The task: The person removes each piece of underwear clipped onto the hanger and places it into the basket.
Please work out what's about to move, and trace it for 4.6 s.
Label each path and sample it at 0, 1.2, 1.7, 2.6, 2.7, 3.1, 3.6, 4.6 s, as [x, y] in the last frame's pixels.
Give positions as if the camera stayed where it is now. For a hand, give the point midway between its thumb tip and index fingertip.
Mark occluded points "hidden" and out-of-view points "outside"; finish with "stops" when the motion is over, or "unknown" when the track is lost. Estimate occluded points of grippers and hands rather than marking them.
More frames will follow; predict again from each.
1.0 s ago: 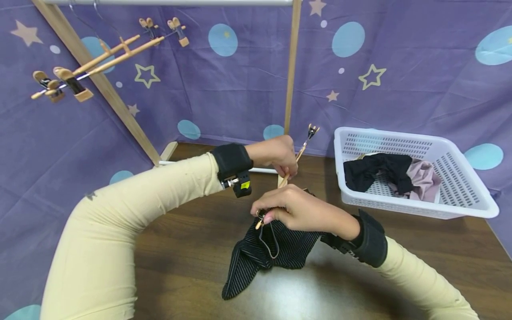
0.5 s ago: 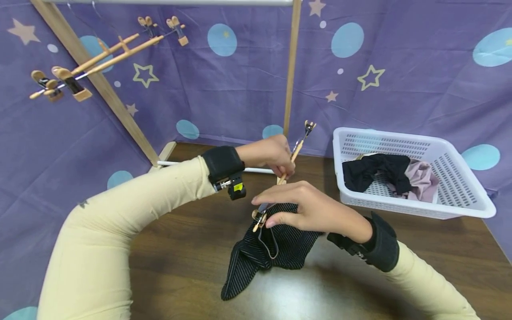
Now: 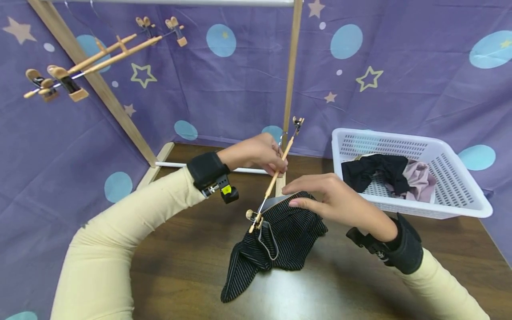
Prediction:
black pinstriped underwear: [278, 240] [273, 242] [272, 241] [289, 243] [293, 239] [308, 217] [346, 179] [395, 137]
wooden clip hanger: [277, 173] [275, 186] stops
left hand: [281, 170] [277, 182] stops
right hand: [280, 199] [272, 243] [272, 241] [288, 220] [292, 215] [318, 190] [365, 140] [423, 90]

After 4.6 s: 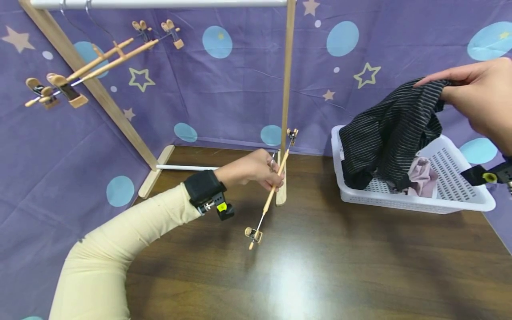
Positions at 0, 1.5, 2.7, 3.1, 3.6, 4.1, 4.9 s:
black pinstriped underwear: [392, 133] [385, 154] [382, 169] stops
wooden clip hanger: [274, 188] [274, 187] [257, 183] [251, 182] [242, 172] [235, 151] [234, 125]
left hand: [276, 182] [278, 183] [262, 182] [255, 182] [246, 168] [239, 145] [238, 119]
right hand: [420, 85] [401, 125] [380, 135] [368, 101] [334, 59] [293, 55] [272, 72]

